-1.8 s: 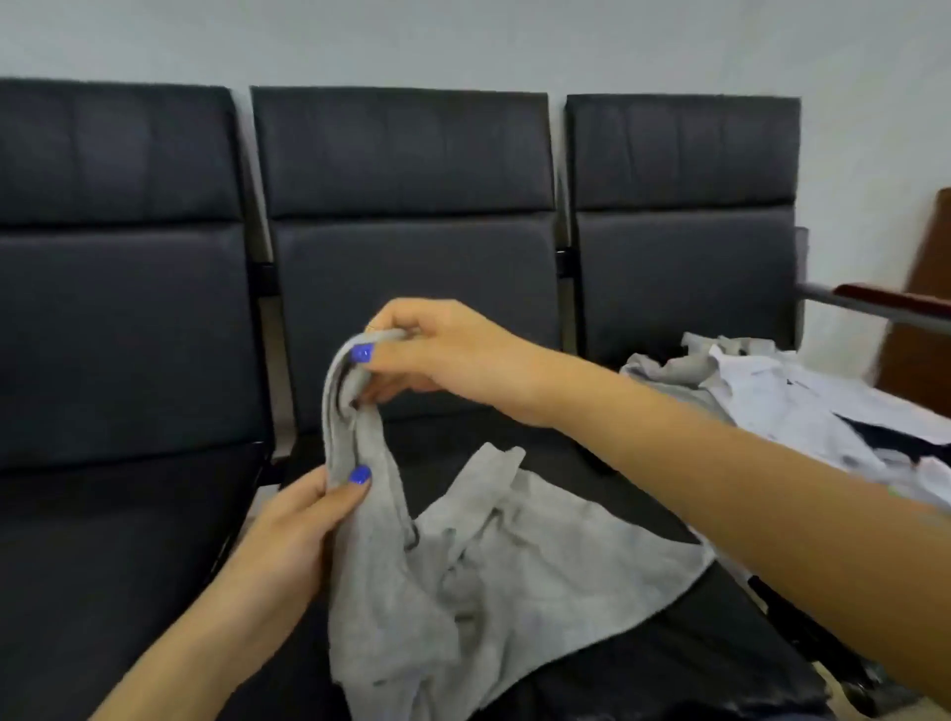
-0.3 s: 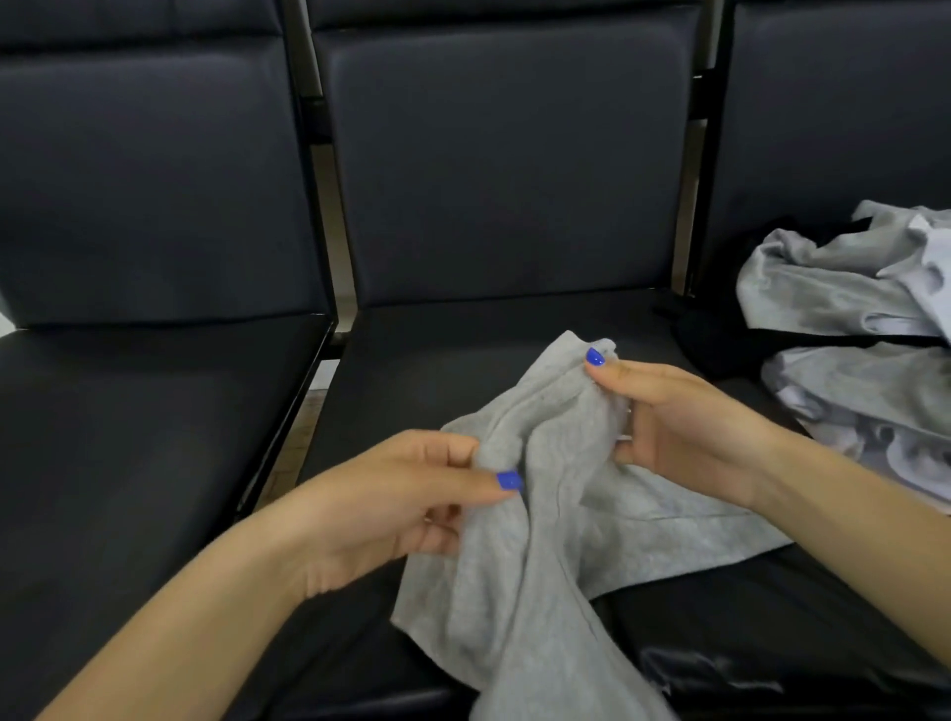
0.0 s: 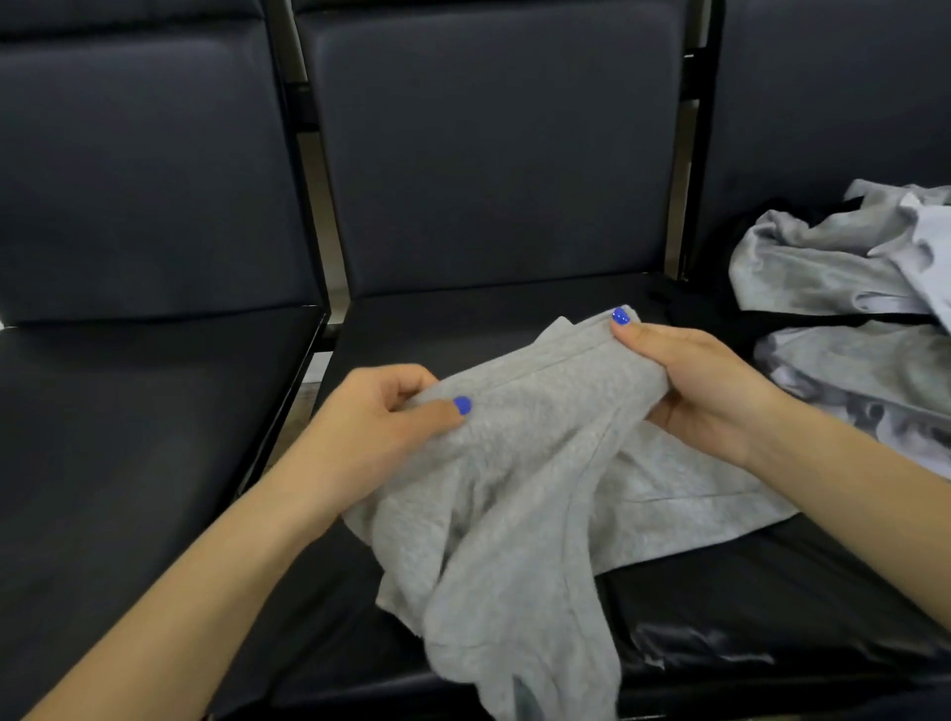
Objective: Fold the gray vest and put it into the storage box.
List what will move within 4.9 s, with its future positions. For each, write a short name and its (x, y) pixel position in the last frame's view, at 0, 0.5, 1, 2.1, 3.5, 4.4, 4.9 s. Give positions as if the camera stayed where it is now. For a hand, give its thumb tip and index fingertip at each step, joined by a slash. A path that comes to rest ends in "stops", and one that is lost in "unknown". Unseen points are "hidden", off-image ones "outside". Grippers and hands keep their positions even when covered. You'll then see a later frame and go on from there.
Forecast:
gray vest: (528, 491) (559, 521) (547, 497) (552, 586) outside (546, 646) (557, 666)
left hand: (471, 399)/(450, 435) (517, 436)/(546, 414) (629, 711)/(590, 663) (432, 505)/(439, 531) (282, 404)/(312, 359) (436, 452)/(450, 438) (484, 522)/(471, 501)
right hand: (607, 320)/(583, 345) (598, 361)/(568, 342) (604, 411)/(575, 408) (587, 541)/(599, 571) (771, 364)/(716, 396) (611, 429)/(607, 440) (587, 469)/(607, 488)

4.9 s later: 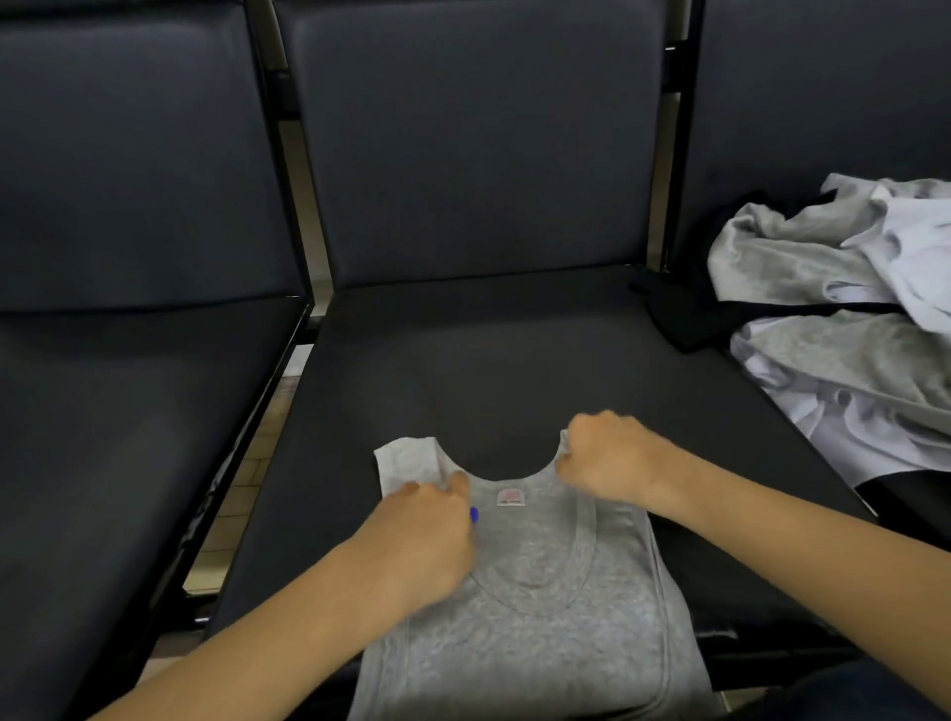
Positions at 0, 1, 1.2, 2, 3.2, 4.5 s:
gray vest: (532, 647) (528, 474) (518, 456) (510, 490) (521, 520) (518, 527)
left hand: (462, 508)/(451, 488) (497, 346)/(469, 348) (496, 325)/(465, 293) (447, 503)/(466, 469) (288, 540)/(314, 535) (421, 521)/(409, 466)
right hand: (564, 455)/(584, 474) (530, 329)/(552, 296) (523, 297)/(544, 279) (494, 495)/(501, 450) (779, 427)/(782, 453) (669, 532)/(665, 530)

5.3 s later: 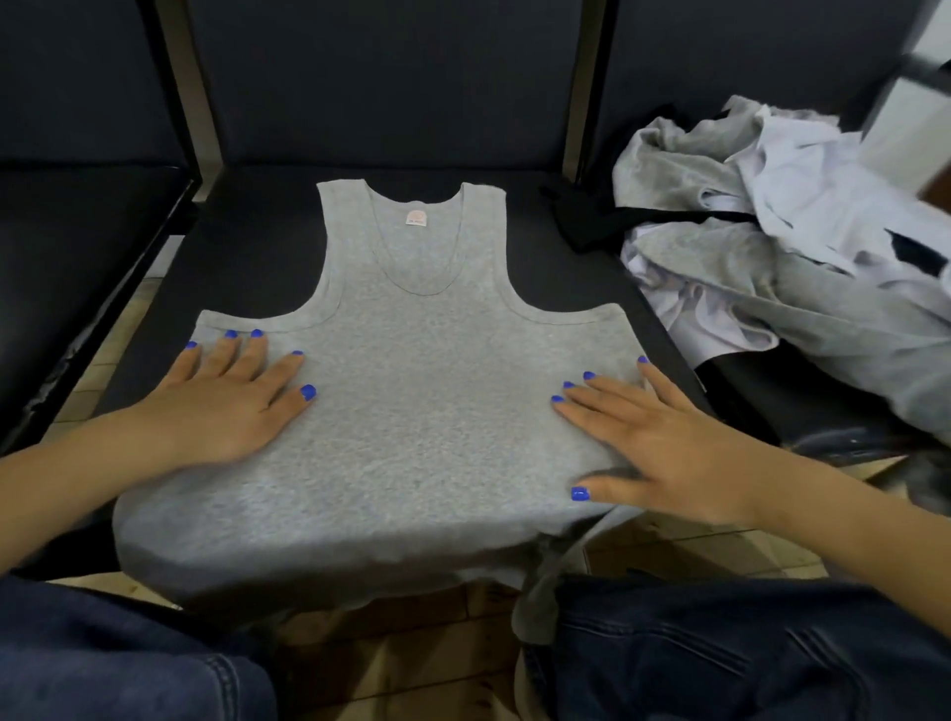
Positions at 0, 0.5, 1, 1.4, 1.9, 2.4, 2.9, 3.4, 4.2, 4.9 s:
gray vest: (416, 409) (417, 407) (418, 408) (415, 406) (415, 406) (415, 406) (414, 374) (406, 358) (398, 329) (407, 414)
left hand: (304, 387)/(297, 344) (312, 384)/(297, 345) (307, 384)/(294, 342) (307, 382)/(296, 339) (284, 367)/(272, 321) (288, 328)/(270, 295) (307, 202)/(282, 177) (312, 149)/(292, 144) outside/(234, 25) (195, 273)/(240, 280)
right hand: (591, 494)/(552, 383) (703, 456)/(650, 359) (652, 550)/(599, 409) (743, 467)/(680, 338) (511, 393)/(514, 350) (510, 328)/(522, 317) (468, 208)/(488, 184) (473, 152)/(479, 146) (528, 80)/(532, 75) (689, 293)/(632, 280)

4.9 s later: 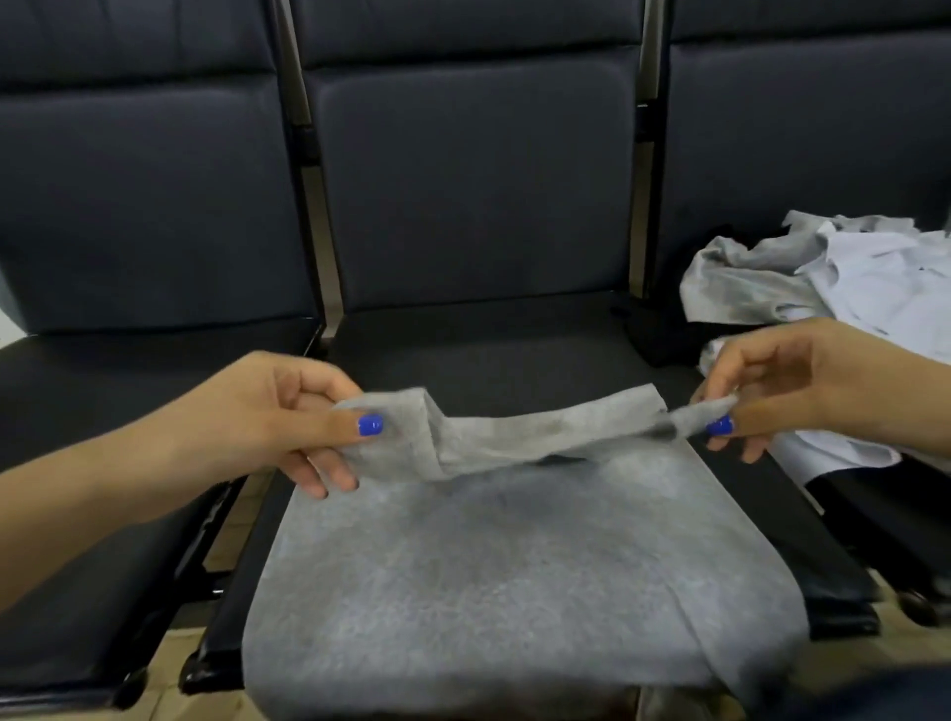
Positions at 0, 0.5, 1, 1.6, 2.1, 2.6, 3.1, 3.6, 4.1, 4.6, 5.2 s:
gray vest: (513, 550) (513, 560) (498, 533) (500, 492) (496, 438) (490, 398) (502, 420) (501, 438) (501, 449) (498, 452) (500, 430)
left hand: (379, 460)/(384, 439) (386, 452)/(375, 477) (356, 410)/(332, 370) (335, 377)/(322, 383) (234, 274)/(226, 277) (248, 212)/(243, 212) (336, 364)/(333, 369) (337, 435)/(338, 439) (327, 454)/(335, 445) (318, 441)/(321, 448) (351, 457)/(344, 446)
right hand: (769, 452)/(713, 423) (626, 466)/(614, 474) (621, 402)/(614, 370) (671, 383)/(695, 382) (746, 244)/(777, 243) (700, 196)/(703, 193) (664, 355)/(676, 349) (674, 411)/(680, 412) (679, 412)/(695, 410) (678, 416)/(689, 417) (651, 467)/(641, 408)

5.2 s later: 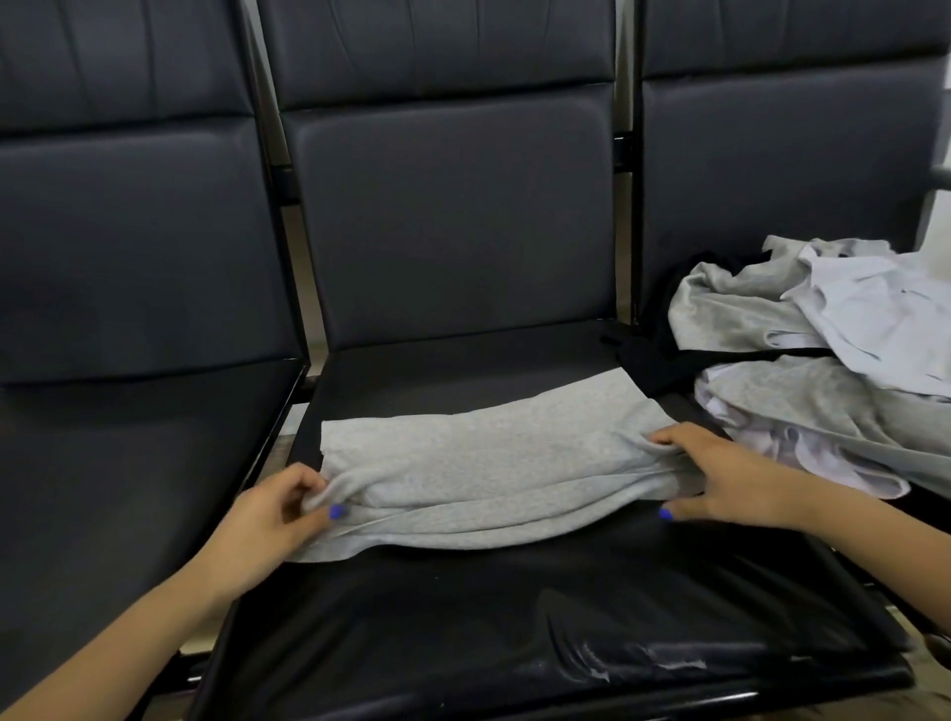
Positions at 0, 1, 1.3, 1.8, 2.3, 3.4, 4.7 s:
gray vest: (498, 473) (509, 494) (508, 493) (513, 505) (508, 500) (485, 418) (487, 434)
left hand: (341, 513)/(333, 503) (289, 405)/(290, 386) (273, 444)/(283, 427) (290, 494)/(299, 492) (349, 411)/(349, 419) (332, 488)/(328, 491) (343, 514)/(325, 509)
right hand: (657, 506)/(641, 443) (678, 357)/(672, 367) (680, 381)/(685, 391) (734, 467)/(725, 479) (621, 384)/(626, 383) (595, 445)/(565, 412) (581, 467)/(581, 469)

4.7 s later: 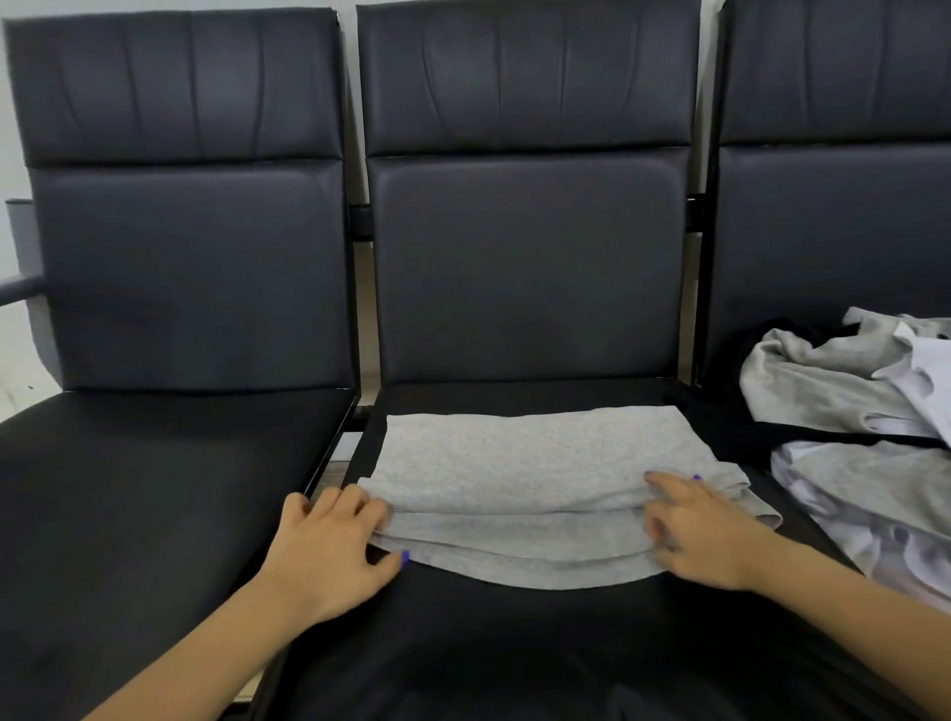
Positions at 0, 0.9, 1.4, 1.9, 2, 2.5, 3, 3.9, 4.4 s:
gray vest: (542, 491) (544, 496) (551, 511) (564, 571) (559, 570) (599, 607) (520, 635) (496, 629) (490, 630)
left hand: (392, 564)/(374, 555) (373, 514)/(391, 525) (369, 545)/(389, 552) (435, 603)/(429, 622) (448, 610)/(471, 600) (478, 704)/(512, 682) (394, 491)/(431, 518) (416, 606)/(452, 576) (399, 639)/(444, 566)
right hand: (647, 540)/(646, 543) (714, 534)/(677, 528) (784, 514)/(758, 507) (724, 518)/(763, 519) (717, 549)/(768, 527) (793, 536)/(816, 523) (508, 502)/(523, 495) (558, 548)/(529, 544) (565, 634)/(527, 565)

